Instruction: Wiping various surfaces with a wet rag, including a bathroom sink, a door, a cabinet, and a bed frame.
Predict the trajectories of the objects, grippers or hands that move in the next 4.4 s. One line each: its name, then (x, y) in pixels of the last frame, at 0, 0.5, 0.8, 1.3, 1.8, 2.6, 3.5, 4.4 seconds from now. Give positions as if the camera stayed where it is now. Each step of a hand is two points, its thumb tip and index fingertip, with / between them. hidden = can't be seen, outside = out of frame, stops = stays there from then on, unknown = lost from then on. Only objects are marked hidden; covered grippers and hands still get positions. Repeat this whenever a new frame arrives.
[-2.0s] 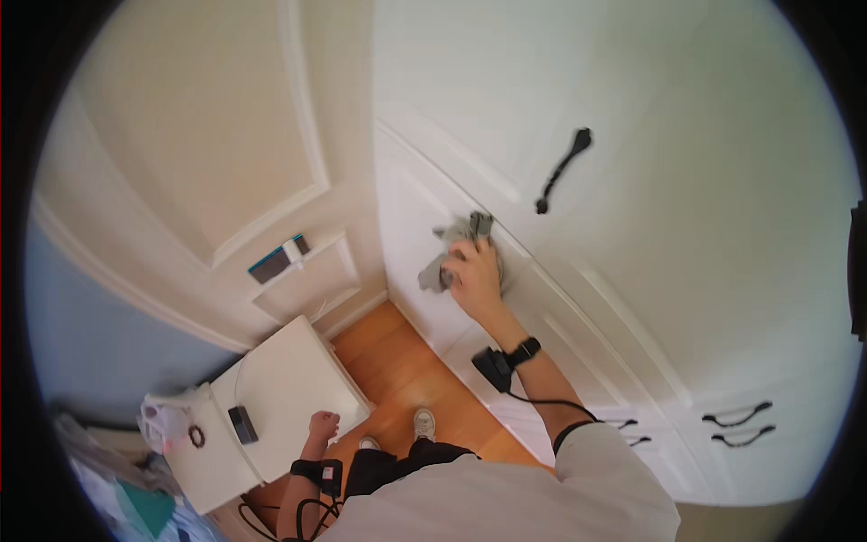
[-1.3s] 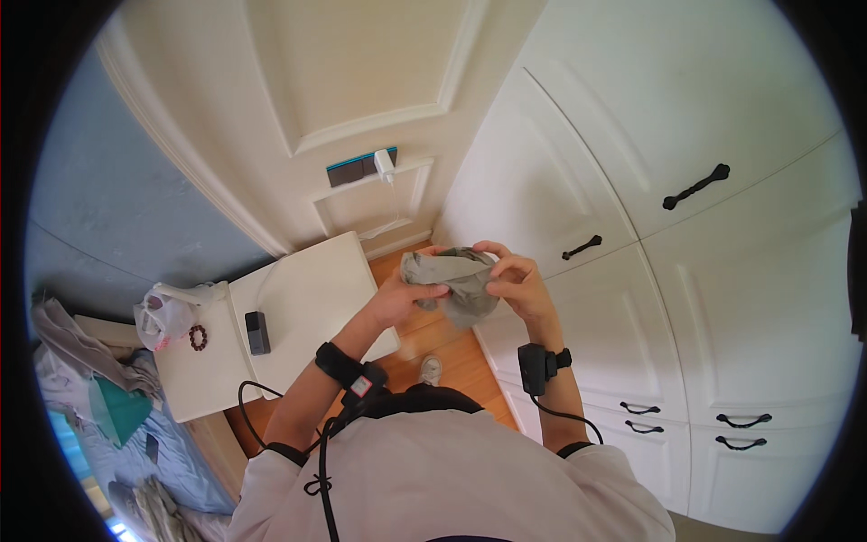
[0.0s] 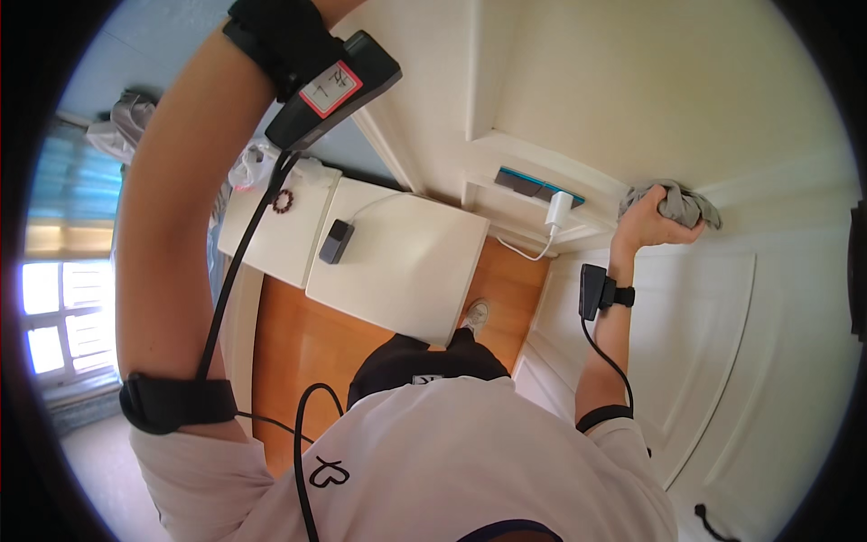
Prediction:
gray cloth rag: (677, 205) (499, 142) (620, 179) hidden outside hidden hidden (692, 212)
right hand: (668, 186)/(701, 213) (471, 151)/(489, 124) (606, 191)/(617, 165) unknown

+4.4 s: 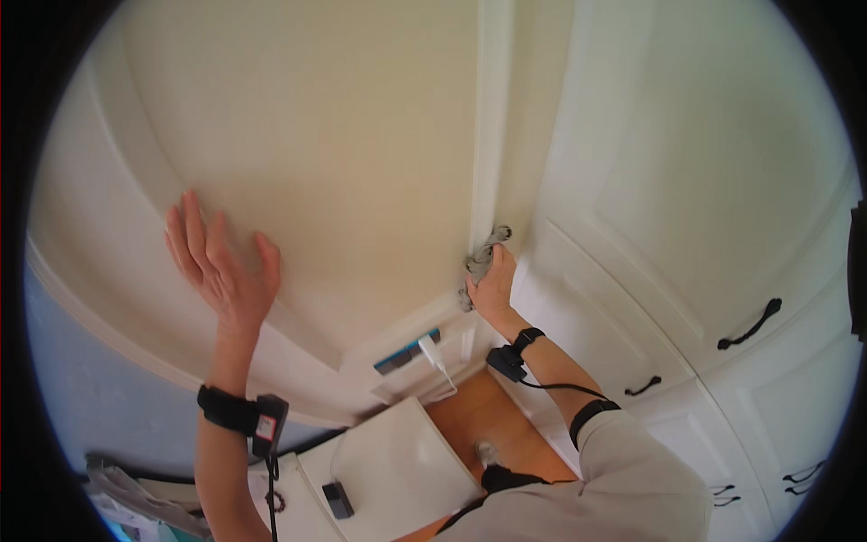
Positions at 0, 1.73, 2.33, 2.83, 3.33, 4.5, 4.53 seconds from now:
gray cloth rag: (482, 263) outside outside outside (704, 535) (750, 515) (759, 516)
left hand: (251, 229)/(221, 204) (299, 208)/(272, 181) (687, 489)/(700, 474) (710, 472)/(711, 464) (704, 480)/(707, 475) unknown
right hand: (470, 271)/(497, 241) outside outside unknown

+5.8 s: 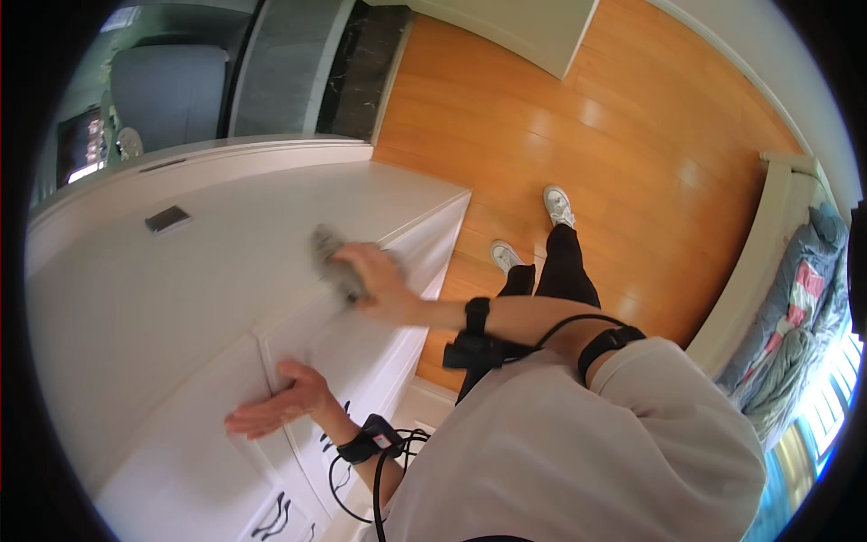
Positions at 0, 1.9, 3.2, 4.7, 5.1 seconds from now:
gray cloth rag: (344, 266) (435, 216) (767, 203) hidden hidden
left hand: (274, 356)/(233, 409) (282, 357)/(227, 444) (542, 167)/(531, 133) outside outside
right hand: (361, 300)/(338, 256) (446, 243)/(436, 212) (796, 220)/(776, 177) unknown

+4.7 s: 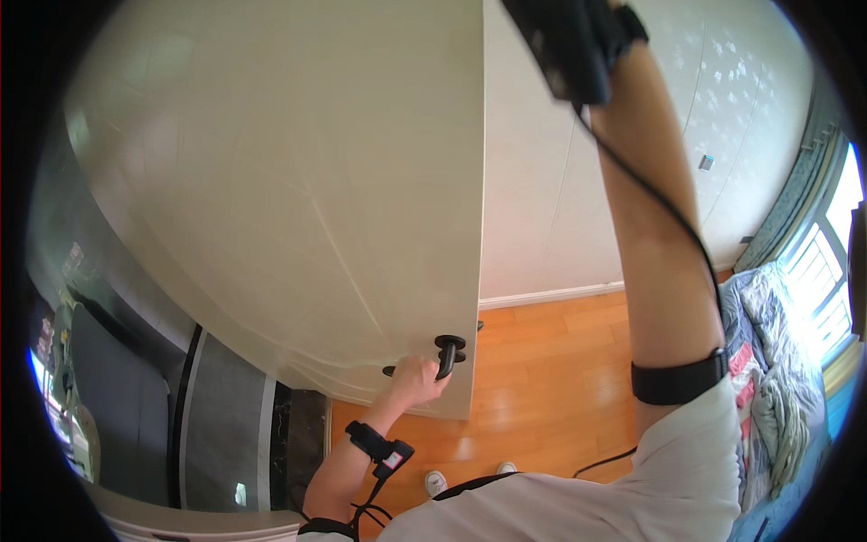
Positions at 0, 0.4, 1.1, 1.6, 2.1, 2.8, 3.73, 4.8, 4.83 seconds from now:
gray cloth rag: hidden (475, 258) (342, 214) (492, 1) (458, 282) (479, 350) (464, 376) (486, 392) (488, 393)
cream room door with black lever handle: (305, 196) (313, 201) (315, 224) (327, 202) (306, 207) (261, 243) (252, 263) (265, 267) (265, 267)
left hand: (450, 375)/(430, 379) (453, 371)/(435, 373) (459, 362)/(444, 363) (462, 362)/(450, 362) (452, 364)/(435, 362) (435, 375)/(417, 383) (426, 398)/(410, 406) (423, 414)/(407, 422) (423, 414)/(407, 422)

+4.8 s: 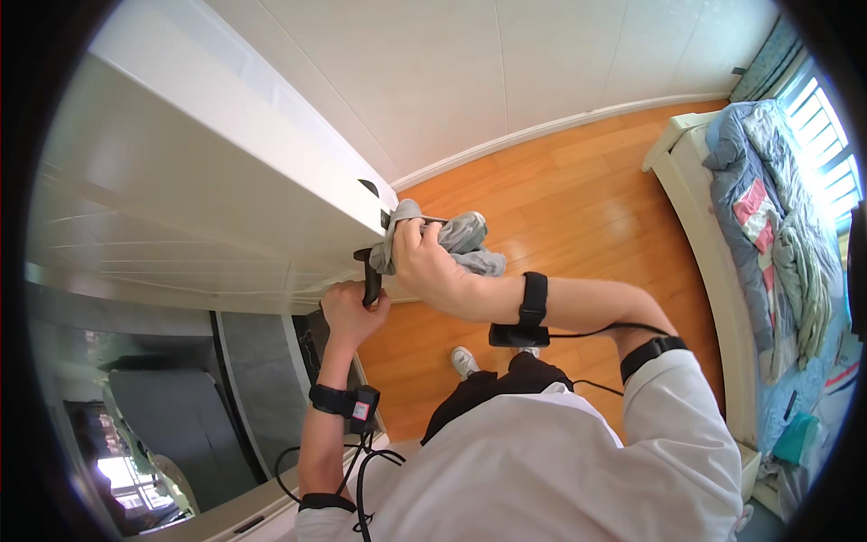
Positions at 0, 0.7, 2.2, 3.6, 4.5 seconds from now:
gray cloth rag: (447, 241) (442, 249) (434, 269) (476, 268) (455, 278)
cream room door with black lever handle: (203, 210) (202, 210) (231, 198) (376, 292) (378, 242)
left hand: (381, 292)/(365, 308) (379, 293)/(367, 309) (394, 300)/(380, 309) (323, 240)/(325, 266) (322, 259)/(323, 270)
right hand: (422, 258)/(414, 228) (435, 251)/(422, 214) (420, 297)/(434, 254) (467, 283)/(469, 263) (468, 310)/(453, 287)

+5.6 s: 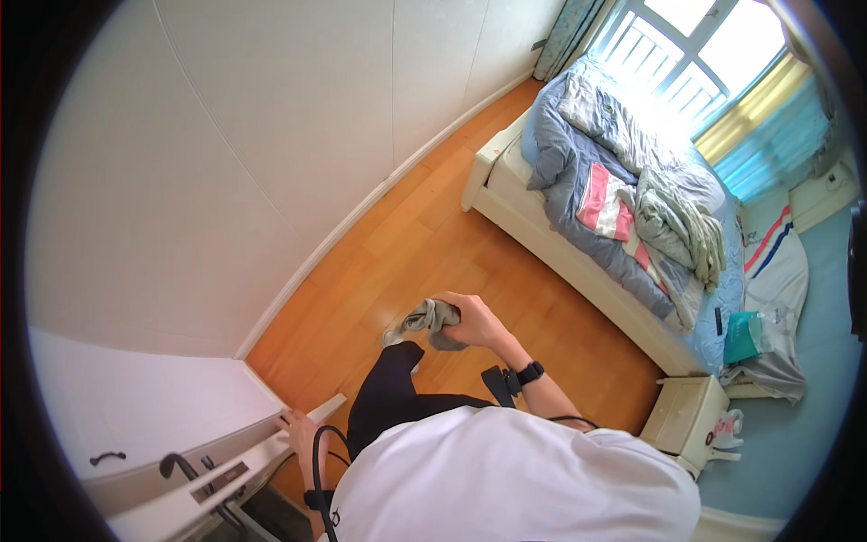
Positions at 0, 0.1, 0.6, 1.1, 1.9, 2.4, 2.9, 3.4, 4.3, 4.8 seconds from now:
gray cloth rag: (433, 321) (432, 297) (453, 218) (500, 156) (488, 125) (485, 152) (496, 139) (511, 129) (501, 134) (481, 156)
cream room door with black lever handle: (230, 481) (240, 482) (263, 430) hidden hidden hidden hidden hidden hidden hidden
left hand: (322, 427)/(298, 417) (323, 430)/(300, 429) (300, 411)/(288, 417) (465, 132)/(456, 131) (433, 178)/(428, 179) (427, 189)/(415, 186) stops
right hand: (445, 328)/(433, 302) (443, 303)/(430, 279) (462, 216)/(455, 198) (500, 154)/(505, 146) (491, 130)/(494, 122) (483, 157)/(482, 147) (491, 145)/(494, 136) (508, 128)/(508, 120) (500, 138)/(500, 128) (477, 165)/(480, 154)

